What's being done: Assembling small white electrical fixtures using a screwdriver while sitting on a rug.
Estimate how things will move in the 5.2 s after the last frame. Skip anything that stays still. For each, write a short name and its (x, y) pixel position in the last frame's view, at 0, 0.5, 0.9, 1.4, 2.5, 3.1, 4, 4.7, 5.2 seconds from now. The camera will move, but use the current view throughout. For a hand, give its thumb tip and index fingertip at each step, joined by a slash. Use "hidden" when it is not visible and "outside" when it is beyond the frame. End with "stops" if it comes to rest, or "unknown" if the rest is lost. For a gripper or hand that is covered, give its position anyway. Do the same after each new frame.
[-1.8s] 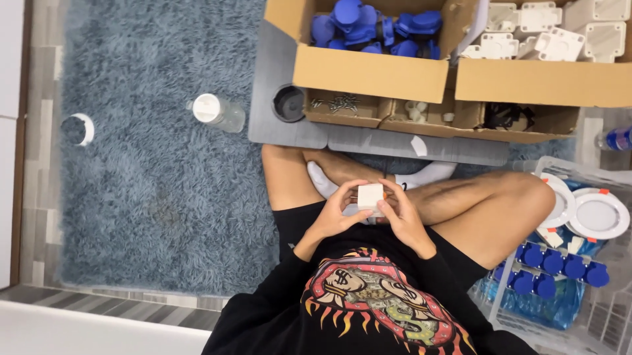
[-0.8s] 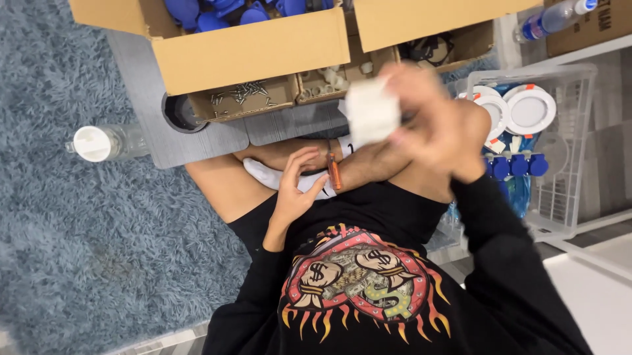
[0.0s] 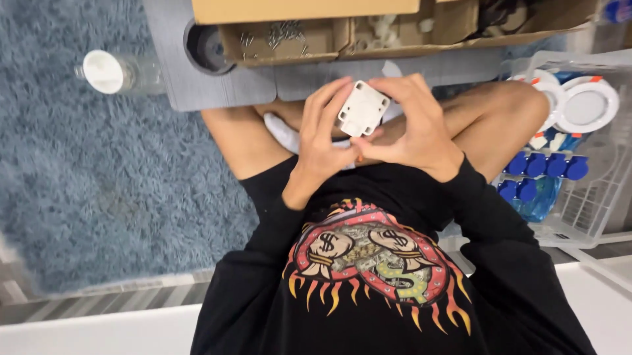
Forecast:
white square plastic housing: (362, 109) (342, 106) (347, 110) (343, 111) (341, 113) (340, 112) (336, 114) (347, 113) (374, 126)
small white paper scrap: (391, 69) (389, 89) (380, 112) hidden hidden hidden hidden hidden (391, 89)
left hand: (372, 132)/(351, 87) (357, 122)/(335, 86) (357, 130)/(342, 99) (351, 131)/(345, 100) (350, 132)/(342, 103) (348, 131)/(341, 98) (344, 131)/(336, 93) (356, 128)/(344, 91) (373, 150)/(354, 114)
right hand: (358, 137)/(374, 82) (386, 111)/(391, 93) (391, 115)/(386, 104) (363, 123)/(352, 117) (367, 126)/(353, 123) (350, 127)/(341, 120) (350, 104)/(340, 92) (390, 100)/(384, 93) (390, 141)/(376, 96)

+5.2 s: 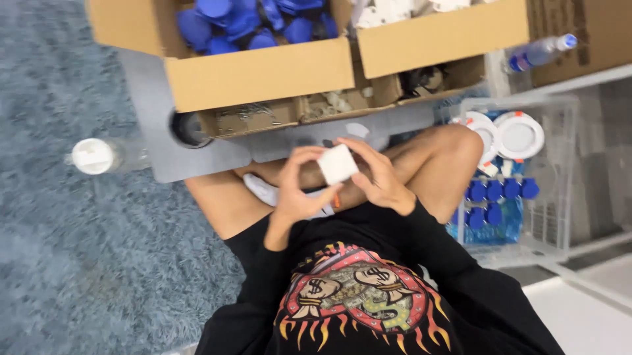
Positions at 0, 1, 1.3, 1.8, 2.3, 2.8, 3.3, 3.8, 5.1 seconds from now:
white square plastic housing: (338, 165) outside outside outside stops
orange-handled screwdriver: (336, 198) (336, 198) (336, 198) (336, 198) (336, 198) (341, 167) (342, 207) (471, 259) hidden
left hand: (342, 186)/(321, 157) (378, 208)/(386, 198) (406, 194)/(412, 185) (408, 192)/(408, 177) (395, 207)/(389, 201) (310, 242)/(313, 234) (291, 228)/(291, 213) (265, 147)/(271, 136) (287, 159)/(292, 157)
right hand: (354, 176)/(338, 141) outside outside (424, 126)/(438, 95) (385, 198)/(385, 185) (332, 179)/(339, 164) (349, 216)/(346, 195) (472, 271)/(494, 230) (410, 181)/(418, 178)

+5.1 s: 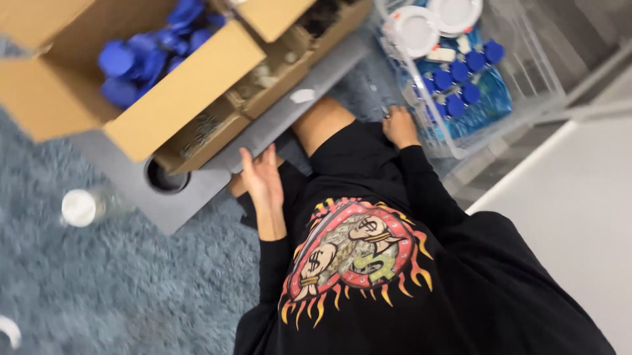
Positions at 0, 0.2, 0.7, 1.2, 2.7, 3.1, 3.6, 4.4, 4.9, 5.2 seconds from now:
white socket with blue cap: (470, 94) (470, 94) (470, 94) (470, 94) (481, 72) (455, 18) (311, 98) (293, 102) stops
left hand: (241, 147)/(249, 144) (241, 148)/(254, 149) (274, 158)/(274, 152) (240, 177)/(234, 174) (230, 157)/(217, 145) (244, 165)/(243, 165) (290, 120)/(280, 102) (291, 103)/(282, 95) (287, 105)/(283, 86) (290, 100)/(278, 95)
right hand: (384, 120)/(391, 114) (381, 103)/(391, 95) (354, 88)/(357, 89) (347, 80)/(344, 73) (470, 66)/(482, 58) (475, 7)/outside (314, 120)/(311, 89) (296, 118)/(286, 87) stops

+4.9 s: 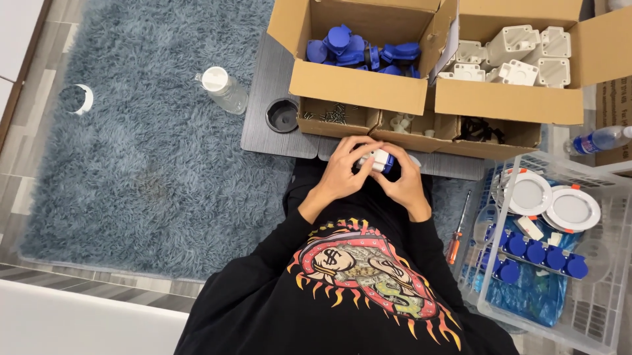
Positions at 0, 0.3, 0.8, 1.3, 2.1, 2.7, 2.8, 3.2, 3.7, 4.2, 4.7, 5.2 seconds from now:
orange-handled screwdriver: (458, 233) (458, 233) (458, 233) (458, 233) (458, 233) (458, 233) (458, 233) (458, 233) (458, 233) (453, 239) (450, 238) (495, 236)
white socket with blue cap: (376, 161) (375, 160) (375, 161) (376, 164) (379, 163) (379, 169) (379, 171) (378, 170) (370, 163) (360, 165) stops
left hand: (373, 158)/(382, 145) (377, 157)/(373, 148) (373, 158)/(376, 148) (369, 159)/(381, 152) (376, 156)/(378, 148) (393, 145)/(395, 138) (395, 140)/(395, 137) (388, 152)/(387, 150) (381, 177)/(379, 162) (371, 175)/(372, 154) stops
right hand: (368, 172)/(382, 148) (367, 173)/(380, 148) (367, 174)/(380, 148) (366, 174)/(381, 149) (367, 175)/(382, 150) (371, 184)/(381, 161) (367, 185)/(379, 160) (366, 177)/(380, 162) (433, 207)/(445, 204) (448, 241)/(458, 242) (441, 250)/(454, 248) (516, 253)/(524, 244)

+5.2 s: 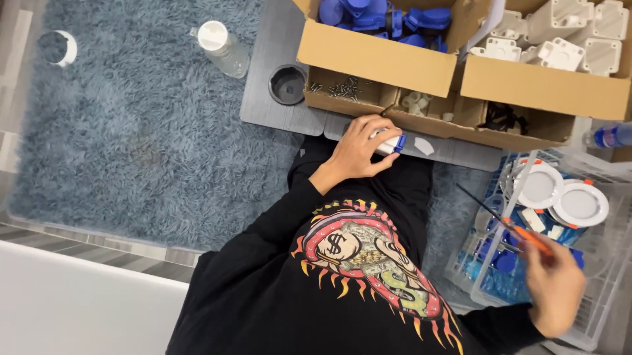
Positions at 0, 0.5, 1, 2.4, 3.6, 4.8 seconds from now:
orange-handled screwdriver: (511, 226) (496, 215) (465, 192) (455, 187) stops
left hand: (394, 152)/(399, 130) (396, 161)/(399, 141) (395, 165)/(398, 145) (389, 160)/(397, 135) stops
right hand: (530, 246)/(540, 237) (536, 228)/(538, 223) (504, 204)/(502, 199) (482, 191)/(478, 188) (484, 182)/(478, 179) (481, 183)/(477, 178)

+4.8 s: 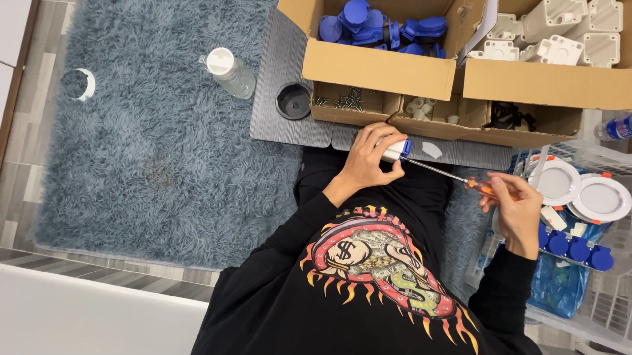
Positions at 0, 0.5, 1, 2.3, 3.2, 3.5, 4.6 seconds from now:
orange-handled screwdriver: (467, 182) (469, 182) (469, 180) (471, 182) (477, 181) (481, 182) (488, 179)
left hand: (397, 159)/(403, 136) (397, 158)/(403, 135) (398, 158)/(404, 135) (398, 159)/(404, 135) (399, 157)/(403, 135) (402, 157)/(404, 135) (377, 121)/(374, 120)
right hand: (494, 180)/(490, 175) (499, 175)/(487, 178) (504, 177)/(490, 174) (503, 174)/(489, 179) (500, 190)/(505, 178) (503, 195)/(509, 186) (513, 196)/(518, 187)

